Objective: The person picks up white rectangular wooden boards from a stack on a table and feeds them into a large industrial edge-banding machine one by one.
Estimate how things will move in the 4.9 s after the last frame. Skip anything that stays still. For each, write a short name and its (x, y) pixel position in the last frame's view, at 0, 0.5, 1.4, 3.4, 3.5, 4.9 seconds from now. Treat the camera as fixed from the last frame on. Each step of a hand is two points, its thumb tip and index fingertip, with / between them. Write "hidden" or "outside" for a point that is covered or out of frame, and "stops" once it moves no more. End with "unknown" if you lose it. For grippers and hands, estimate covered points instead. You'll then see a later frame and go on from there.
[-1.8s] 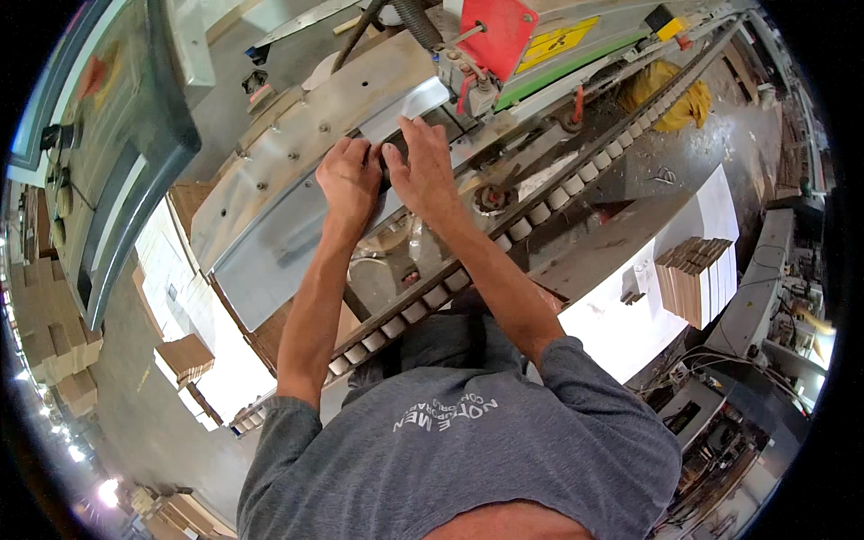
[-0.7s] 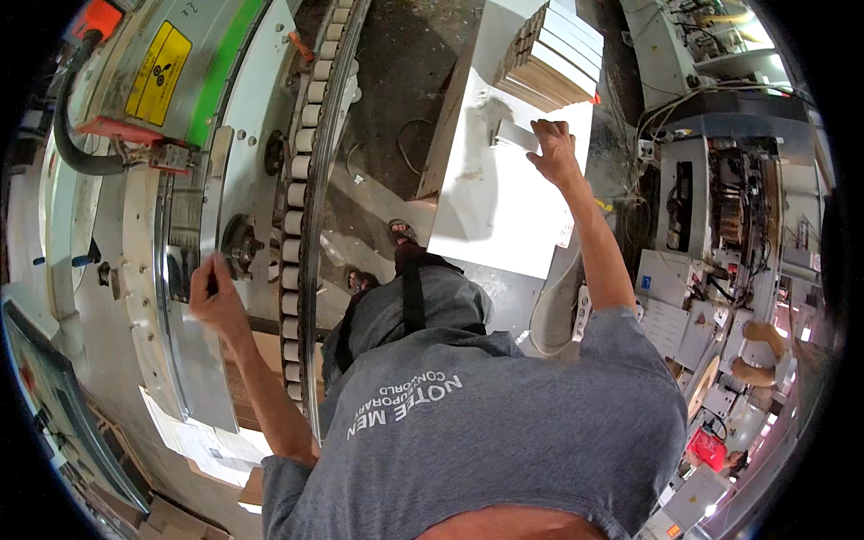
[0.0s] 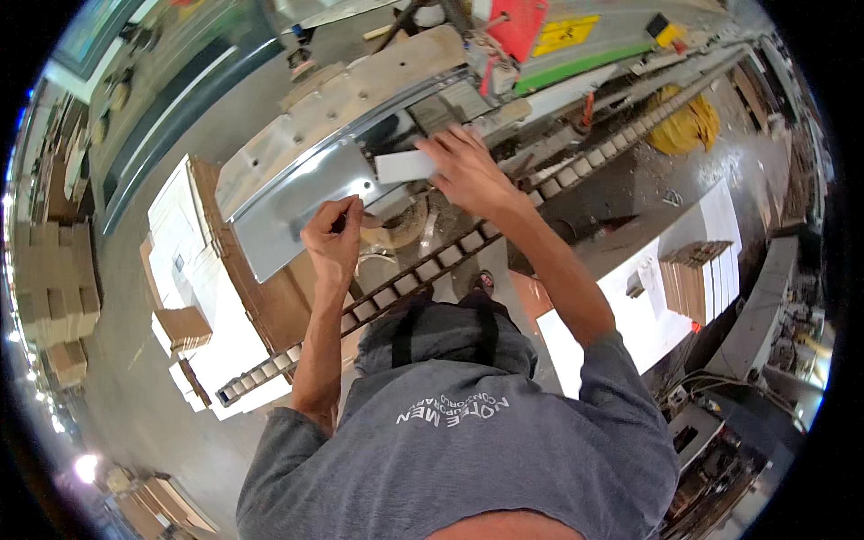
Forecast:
white rectangular board: (416, 163) (358, 130) (396, 102) hidden hidden hidden
white rectangular board: hidden hidden hidden (535, 211) (506, 198) (380, 122)
left hand: (358, 204)/(354, 199) (341, 180)/(329, 173) (366, 143)/(358, 142) (383, 186)/(381, 182) (375, 188)/(374, 185) (353, 154)/(343, 152)
right hand: (436, 176)/(422, 145) (375, 166)/(380, 147) (377, 144)/(395, 116) (545, 236)/(552, 207) (521, 222)/(524, 191) (368, 153)/(384, 123)

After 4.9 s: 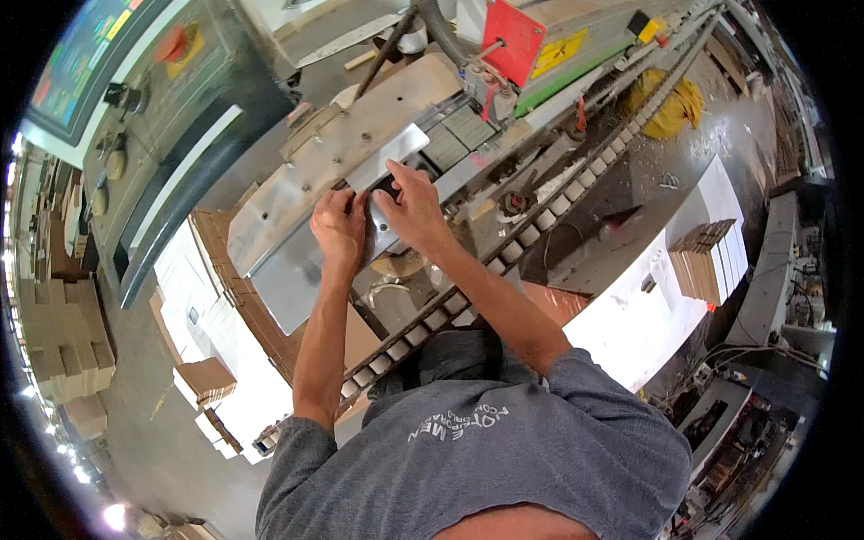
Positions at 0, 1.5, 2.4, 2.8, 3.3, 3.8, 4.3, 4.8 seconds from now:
white rectangular board: hidden (657, 304) (374, 172) (375, 171) (393, 155) (435, 123) hidden hidden
left hand: (363, 195)/(354, 194) (426, 190)/(424, 185) (348, 248)/(342, 242) (350, 211)/(337, 208) (368, 191)/(360, 191) (420, 149)/(412, 152) (447, 122)/(439, 119) (459, 205)/(457, 202)
right hand: (379, 193)/(391, 160) (647, 311)/(660, 293) (379, 190)/(361, 169) (379, 203)/(386, 180) (384, 188)/(394, 160) (432, 147)/(441, 122) (564, 239)/(567, 217) (645, 312)/(656, 292)

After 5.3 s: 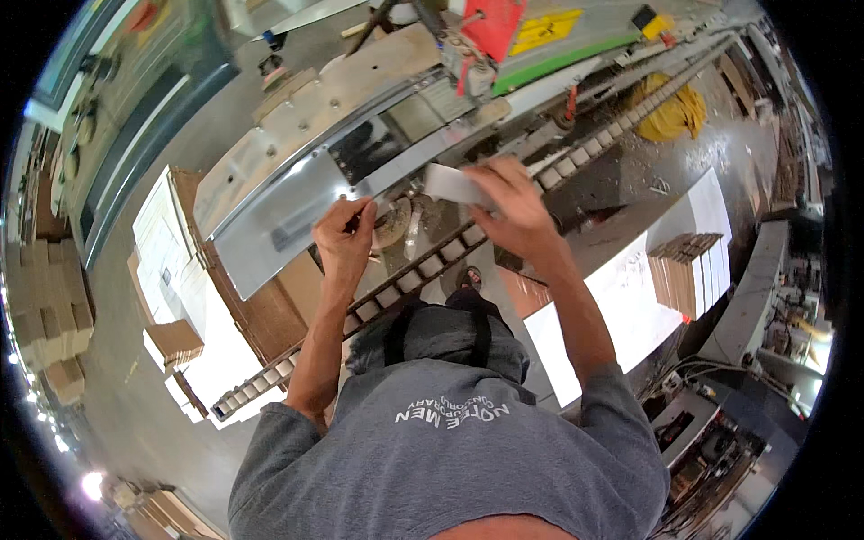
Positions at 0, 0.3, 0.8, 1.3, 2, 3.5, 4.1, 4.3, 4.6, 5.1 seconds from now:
white rectangular board: (467, 188) (358, 138) (355, 131) (369, 120) (425, 86) hidden hidden hidden hidden hidden
left hand: (373, 206)/(369, 202) (317, 212)/(314, 207) (325, 169)/(313, 164) (340, 153)/(331, 153) (414, 106)/(406, 107) (658, 241)/(659, 239) (659, 237)/(655, 238) (652, 236)/(647, 238) (655, 230)/(652, 235) (637, 264)/(632, 257)
right hand: (481, 207)/(473, 174) (363, 151)/(342, 134) (349, 168)/(363, 142) (355, 149)/(371, 122) (415, 123)/(430, 95) (646, 305)/(662, 295) (646, 304)/(659, 297) (637, 309)/(656, 303) (631, 324)/(650, 314) (684, 300)/(666, 285)

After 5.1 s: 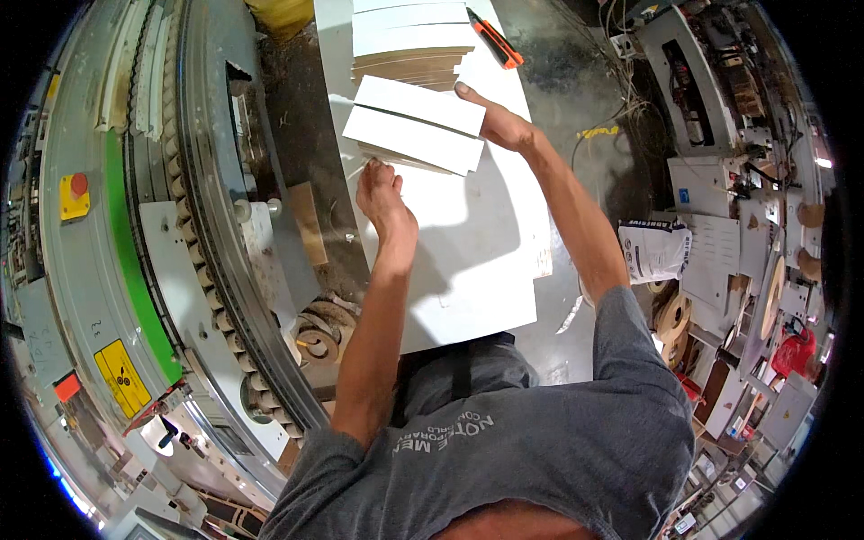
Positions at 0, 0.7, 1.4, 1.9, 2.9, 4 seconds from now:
stack of white boards: (414, 127) (404, 152) stops
white rectangular board: hidden hidden hidden hidden (426, 208) (236, 450)
left hand: (380, 165)/(376, 160) (383, 135)/(397, 135) (331, 149)/(340, 143) (387, 211)/(389, 205) (403, 233)/(396, 192) (250, 453)/(241, 458)
right hand: (459, 86)/(438, 99) (444, 182)/(443, 176) (460, 205)/(484, 180) (452, 201)/(473, 166) (521, 271)/(538, 240) (260, 455)/(247, 438)

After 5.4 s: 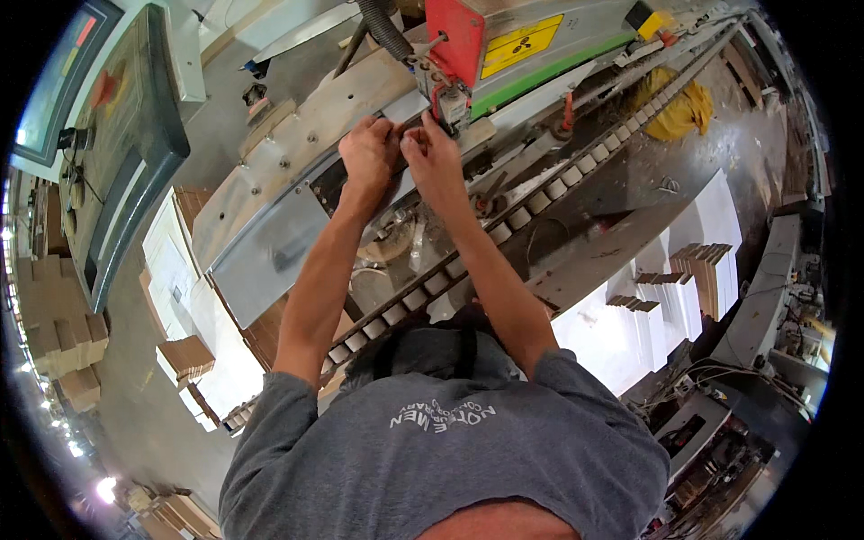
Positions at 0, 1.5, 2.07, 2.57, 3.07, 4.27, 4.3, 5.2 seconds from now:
white rectangular board: hidden (373, 197) (332, 168) (340, 156) (399, 113) hidden hidden hidden
white rectangular board: hidden hidden hidden hidden hidden (651, 321) (647, 308) (328, 170)
left hand: (399, 127)/(390, 132) (342, 274)/(341, 267) (304, 215)/(289, 208) (316, 191)/(308, 189) (388, 135)/(379, 139) (423, 262)/(423, 256) (420, 264)/(419, 257) (308, 223)/(294, 218)
right hand: (410, 138)/(416, 116) (391, 208)/(378, 188) (338, 203)/(352, 176) (332, 194)/(344, 161) (398, 145)/(413, 115) (635, 330)/(659, 310) (631, 323)/(655, 302) (338, 201)/(347, 176)

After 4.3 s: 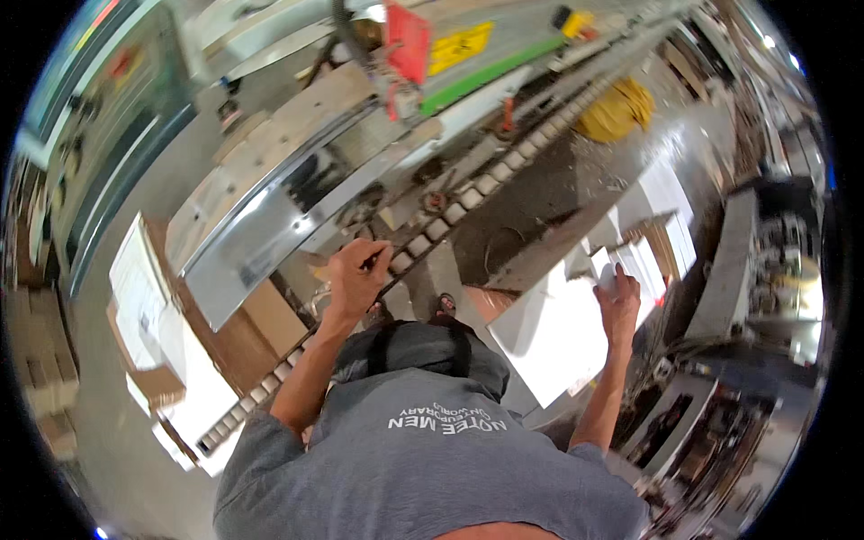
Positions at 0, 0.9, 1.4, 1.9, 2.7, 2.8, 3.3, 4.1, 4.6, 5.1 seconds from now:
white rectangular board: (606, 274) (296, 172) (316, 152) (361, 115) hidden hidden hidden hidden hidden hidden
white rectangular board: hidden hidden hidden hidden (608, 296) (610, 295) (392, 202) (296, 167) (329, 142) (364, 112)
left hand: (385, 250)/(383, 245) (278, 223)/(264, 220) (293, 185)/(288, 189) (363, 129)/(353, 137) (377, 232)/(374, 233) (379, 234)/(376, 234) (329, 253)/(326, 249) (275, 205)/(264, 200) (306, 176)/(300, 177) (372, 122)/(362, 123)
right hand: (594, 290)/(613, 267) (306, 198)/(313, 178) (311, 186)/(318, 159) (369, 150)/(376, 126) (595, 308)/(613, 293) (598, 306)/(615, 289) (418, 218)/(414, 192) (296, 207)/(304, 178) (318, 178)/(326, 152) (374, 178)/(372, 153)

